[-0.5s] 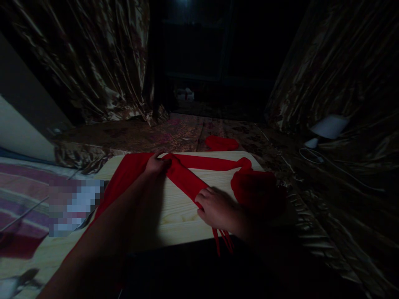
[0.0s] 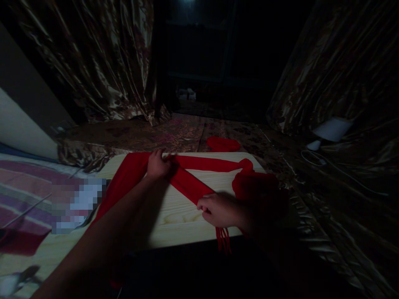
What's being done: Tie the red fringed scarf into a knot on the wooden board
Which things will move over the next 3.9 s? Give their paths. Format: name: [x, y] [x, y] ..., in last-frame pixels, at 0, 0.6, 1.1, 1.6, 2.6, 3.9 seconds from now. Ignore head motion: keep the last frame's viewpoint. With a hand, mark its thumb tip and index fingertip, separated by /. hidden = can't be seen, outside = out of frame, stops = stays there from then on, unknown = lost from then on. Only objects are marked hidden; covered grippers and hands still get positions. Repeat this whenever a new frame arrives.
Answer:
left hand: [171, 162]/[169, 150] [186, 182]/[188, 167] [184, 177]/[179, 171] [184, 177]/[177, 165] [179, 175]/[176, 167] [183, 176]/[180, 166]
right hand: [205, 211]/[199, 211] [198, 211]/[196, 190] [198, 179]/[198, 170] [201, 172]/[199, 164] [231, 155]/[230, 152] unknown

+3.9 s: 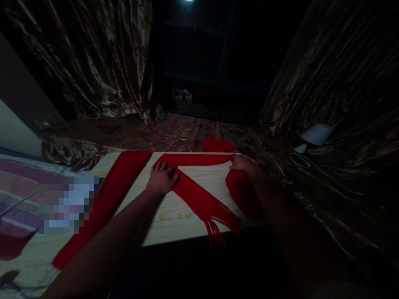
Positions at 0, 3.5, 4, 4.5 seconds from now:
red fringed scarf: [203, 159] [194, 177] [194, 175] [195, 185]

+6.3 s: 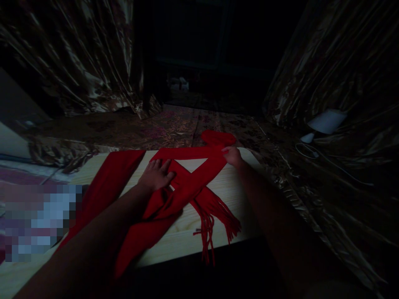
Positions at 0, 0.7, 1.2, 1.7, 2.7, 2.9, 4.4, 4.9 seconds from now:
red fringed scarf: [192, 183] [188, 187] [186, 189] [185, 190] [180, 190] [182, 190] [193, 183] [197, 181]
left hand: [174, 173]/[171, 161] [177, 183]/[178, 165] [159, 220]/[160, 209] [132, 190]/[132, 191] [160, 203]/[161, 201] [161, 205]/[164, 200] [193, 195]/[196, 189] [198, 189]/[197, 184]
right hand: [225, 155]/[221, 151] [194, 205]/[193, 207] [194, 216]/[191, 211] [195, 216]/[195, 215] [189, 199]/[182, 185] [195, 193]/[188, 178] [200, 193]/[196, 192] [204, 184]/[200, 181]

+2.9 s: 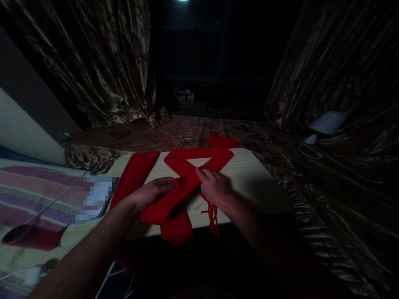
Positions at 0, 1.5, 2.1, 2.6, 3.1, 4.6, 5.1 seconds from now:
red fringed scarf: [191, 179] [200, 176] [203, 174] [205, 175] [207, 179] [208, 170] [207, 167]
left hand: [177, 186]/[178, 185] [200, 185]/[202, 181] [204, 180]/[203, 177] [200, 173]/[202, 173] [200, 175]/[202, 173] [207, 173]/[204, 173] [202, 159]/[197, 161]
right hand: [202, 182]/[196, 171] [206, 184]/[203, 182] [209, 176]/[206, 174] [187, 225]/[198, 210] [228, 208]/[222, 207] [238, 186]/[235, 181] [251, 176]/[248, 172]

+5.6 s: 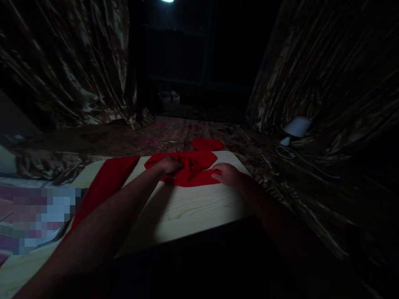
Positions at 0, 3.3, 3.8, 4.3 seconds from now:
right hand: [213, 175]/[211, 170] [213, 177]/[219, 167] [233, 171]/[226, 168] [226, 186]/[225, 185]

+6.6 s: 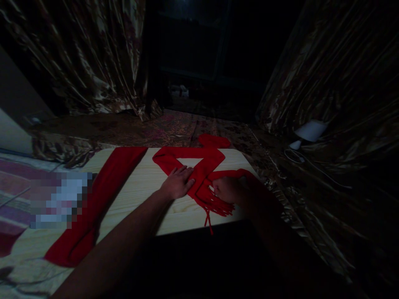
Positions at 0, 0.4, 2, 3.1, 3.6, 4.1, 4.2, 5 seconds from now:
left hand: [194, 180]/[195, 169] [194, 181]/[195, 168] [190, 175]/[191, 169] [190, 177]/[189, 168] [183, 168]/[179, 164] [177, 164]/[169, 159] [177, 164]/[169, 159] [172, 162]/[165, 159]
right hand: [214, 188]/[215, 191] [217, 197]/[217, 199] [204, 187]/[209, 184] [202, 171]/[198, 172] [200, 168]/[202, 165] [208, 161]/[212, 160] [209, 161]/[213, 160] [213, 161]/[216, 155]

